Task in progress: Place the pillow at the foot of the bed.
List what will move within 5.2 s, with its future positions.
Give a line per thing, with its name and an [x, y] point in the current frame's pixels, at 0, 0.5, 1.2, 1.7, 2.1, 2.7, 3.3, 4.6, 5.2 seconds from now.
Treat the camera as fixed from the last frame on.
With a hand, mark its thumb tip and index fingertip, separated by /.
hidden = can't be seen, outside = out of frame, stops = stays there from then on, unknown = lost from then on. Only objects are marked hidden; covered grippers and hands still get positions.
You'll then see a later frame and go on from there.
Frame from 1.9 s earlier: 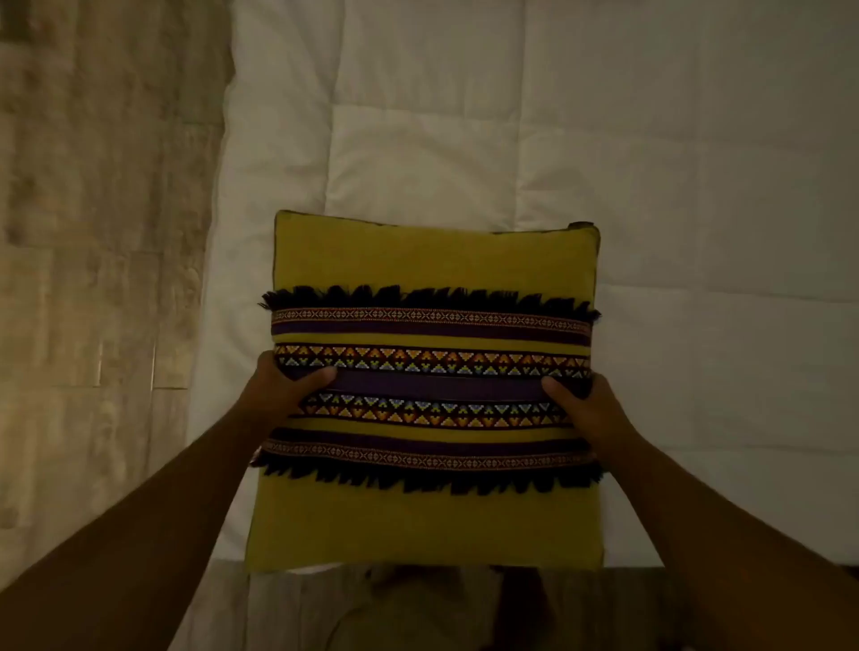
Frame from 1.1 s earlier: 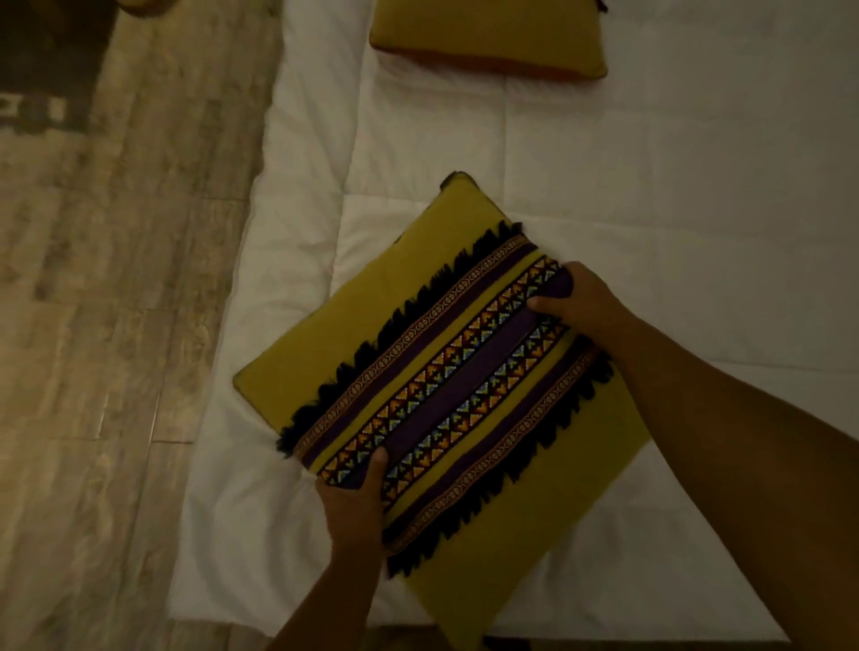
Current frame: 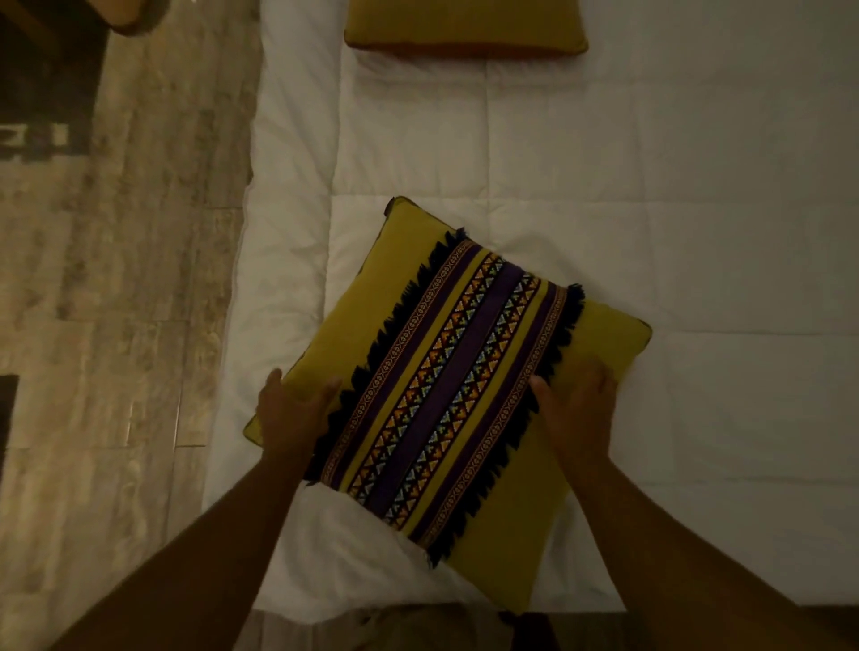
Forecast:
olive-green pillow with purple patterned band: [450, 381] [450, 382] [435, 398] [436, 407] [438, 406] [484, 333] hidden hidden hidden
left hand: [342, 374]/[290, 371] [377, 313]/[347, 305] [334, 387]/[318, 391] [336, 399]/[314, 393] [341, 401]/[326, 370] [270, 315]/[247, 238] unknown
right hand: [533, 378]/[596, 360] [537, 427]/[586, 426] [545, 376]/[574, 356] [541, 383]/[566, 360] [545, 380]/[567, 359] [734, 300]/[748, 250] unknown

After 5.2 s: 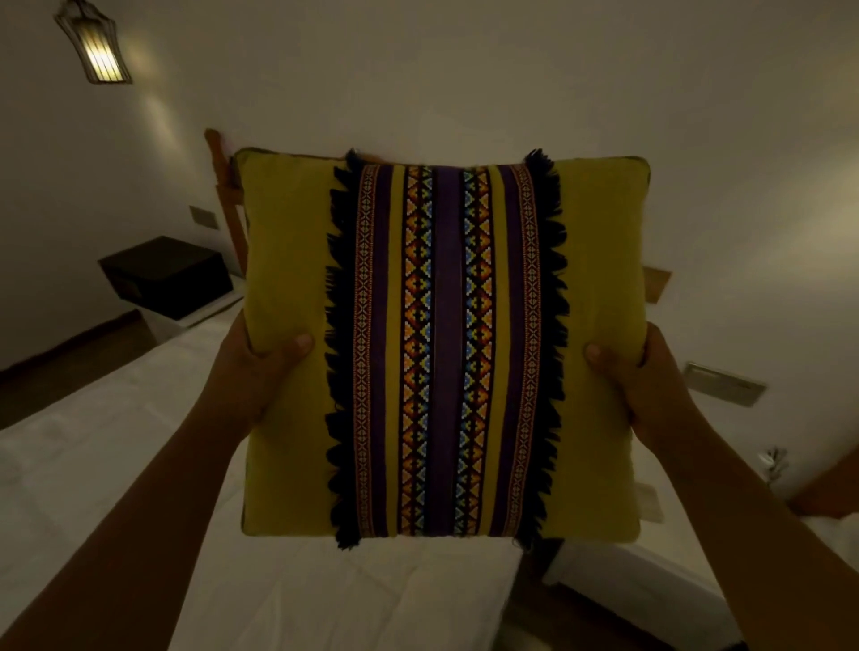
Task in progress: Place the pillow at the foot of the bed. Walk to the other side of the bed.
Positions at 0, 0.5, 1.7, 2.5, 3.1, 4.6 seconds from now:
olive-green pillow with purple patterned band: [446, 346] [544, 303] [473, 339] [474, 340] [473, 344] hidden
left hand: [312, 333]/[280, 297] [455, 287]/[415, 263] [423, 333]/[414, 314] [439, 332]/[426, 315] [425, 352]/[416, 338] outside
right hand: [590, 347]/[613, 317] [650, 302]/[656, 285] [529, 365]/[540, 357] [517, 365]/[536, 363] [531, 378]/[542, 381] outside

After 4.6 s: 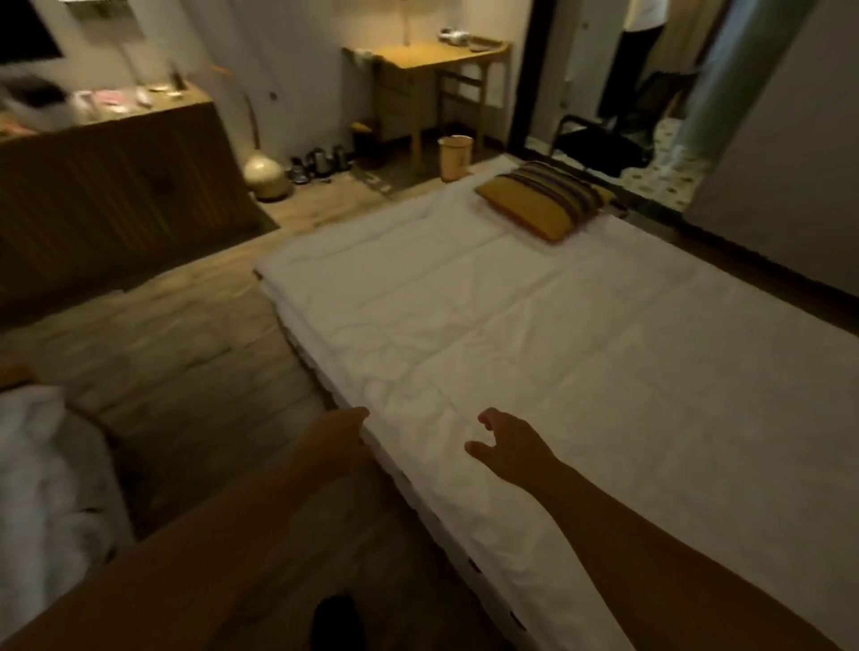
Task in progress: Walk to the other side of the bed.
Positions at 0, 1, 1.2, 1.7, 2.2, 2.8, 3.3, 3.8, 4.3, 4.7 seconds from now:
left hand: [374, 449]/[365, 411] [170, 274]/[162, 265] [171, 241]/[164, 235] [161, 194]/[157, 192] [191, 152]/[196, 147] [271, 118]/[279, 116] [340, 98]/[350, 97] [398, 95]/[407, 93] [452, 90]/[459, 90] [492, 90]/[500, 91]
right hand: [465, 442]/[482, 418] [231, 255]/[246, 248] [228, 225]/[243, 220] [207, 192]/[221, 191] [227, 159]/[245, 160] [290, 129]/[304, 134] [353, 108]/[366, 113] [409, 104]/[417, 109] [464, 95]/[472, 102] [505, 97]/[511, 104]

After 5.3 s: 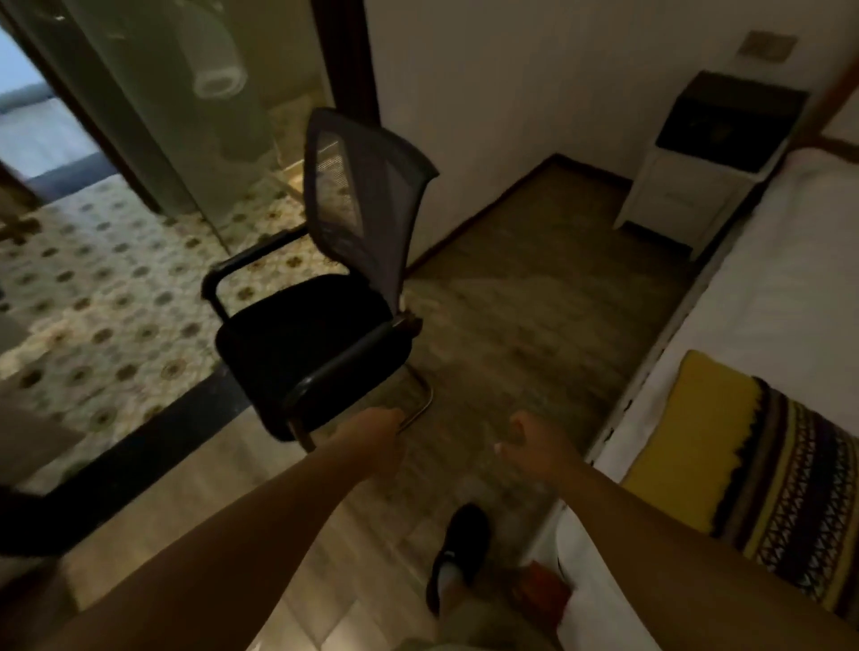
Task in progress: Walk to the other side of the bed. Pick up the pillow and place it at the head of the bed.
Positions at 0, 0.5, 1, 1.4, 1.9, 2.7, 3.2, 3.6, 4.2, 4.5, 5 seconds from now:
mustard-yellow pillow with purple patterned band: [785, 490] [785, 490] [785, 490] [785, 490] [785, 490] [791, 498] [852, 519] outside [813, 541] [826, 535] [834, 544]
left hand: [400, 442]/[401, 429] [536, 301]/[541, 285] [670, 276]/[685, 272] [769, 332]/[803, 337] [829, 395]/[842, 405] outside/[838, 453] outside [839, 460]/[827, 444] [758, 460]/[736, 433] [773, 450]/[752, 420] outside
right hand: [492, 445]/[511, 422] [597, 332]/[618, 331] [705, 338]/[735, 358] [777, 414]/[793, 455] [804, 507]/[816, 550] [765, 554]/[751, 599] outside outside outside outside [823, 601]/outside

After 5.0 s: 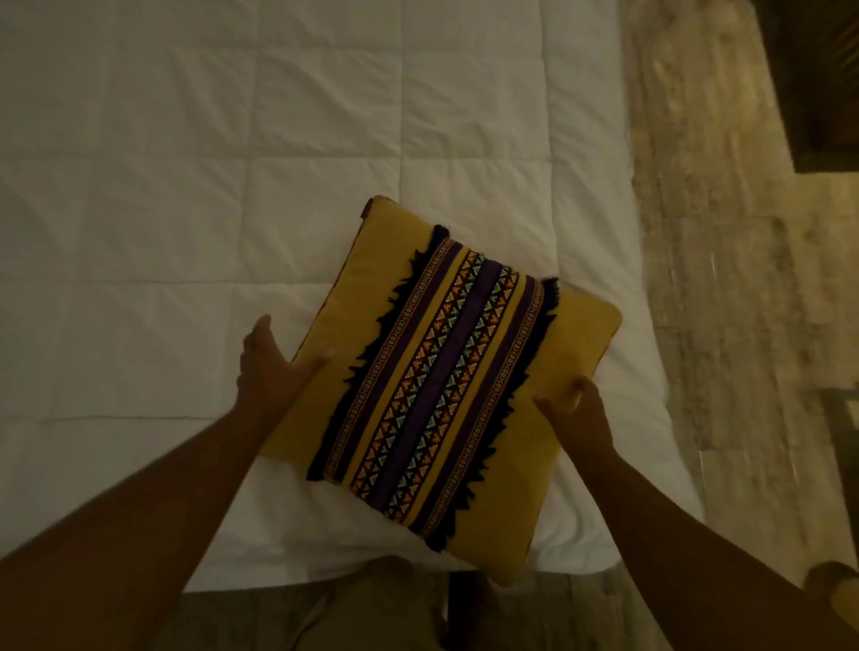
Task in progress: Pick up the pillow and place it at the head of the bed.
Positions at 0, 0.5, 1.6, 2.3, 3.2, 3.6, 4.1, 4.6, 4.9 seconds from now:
mustard-yellow pillow with purple patterned band: [440, 376] [441, 377] [420, 376] outside hidden hidden outside outside outside
left hand: [335, 350]/[268, 320] [369, 330]/[332, 293] [272, 353]/[245, 312] outside unknown
right hand: [534, 393]/[579, 377] [527, 406]/[563, 411] [569, 342]/[584, 317] outside/[87, 308] unknown

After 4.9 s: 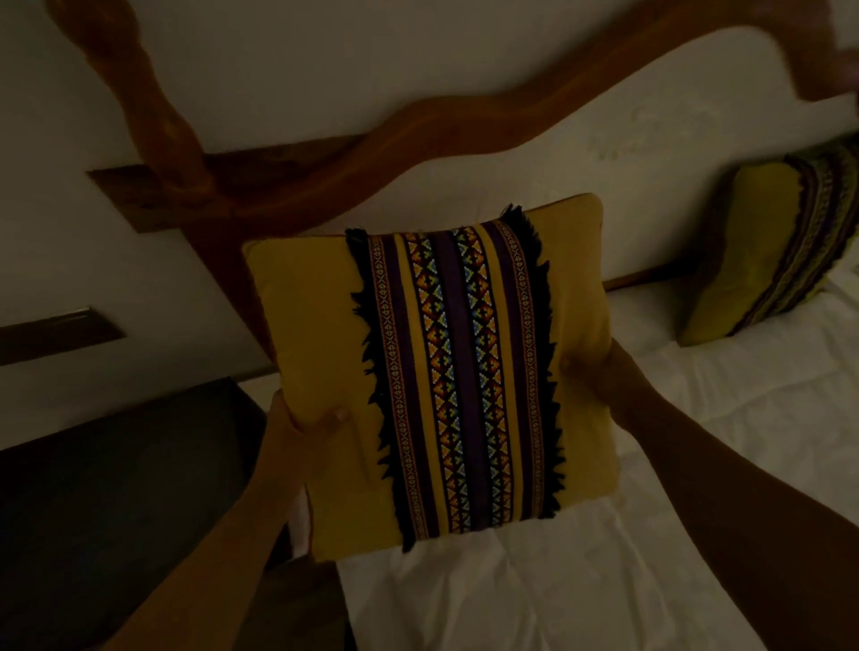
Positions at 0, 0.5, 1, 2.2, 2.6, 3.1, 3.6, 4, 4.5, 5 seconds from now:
mustard-yellow pillow with purple patterned band: [459, 378] [455, 320] [507, 296] [499, 319] [499, 319] [499, 319] [499, 319] [499, 319] [507, 310] [493, 311]
left hand: [344, 405]/[305, 377] [379, 360]/[338, 334] [434, 340]/[395, 316] [441, 390]/[423, 362] [446, 550]/[431, 489] [428, 594]/[394, 494] [431, 484]/[404, 416] [434, 375]/[390, 331] [442, 350]/[398, 321] [413, 348]/[384, 327]
right hand: [556, 360]/[566, 339] [529, 315]/[537, 296] [564, 290]/[575, 274] [551, 405]/[557, 364] [657, 567]/[677, 488] [688, 608]/[717, 509] [629, 492]/[657, 432] [583, 361]/[612, 337] [572, 318]/[596, 307] [543, 312]/[567, 278]

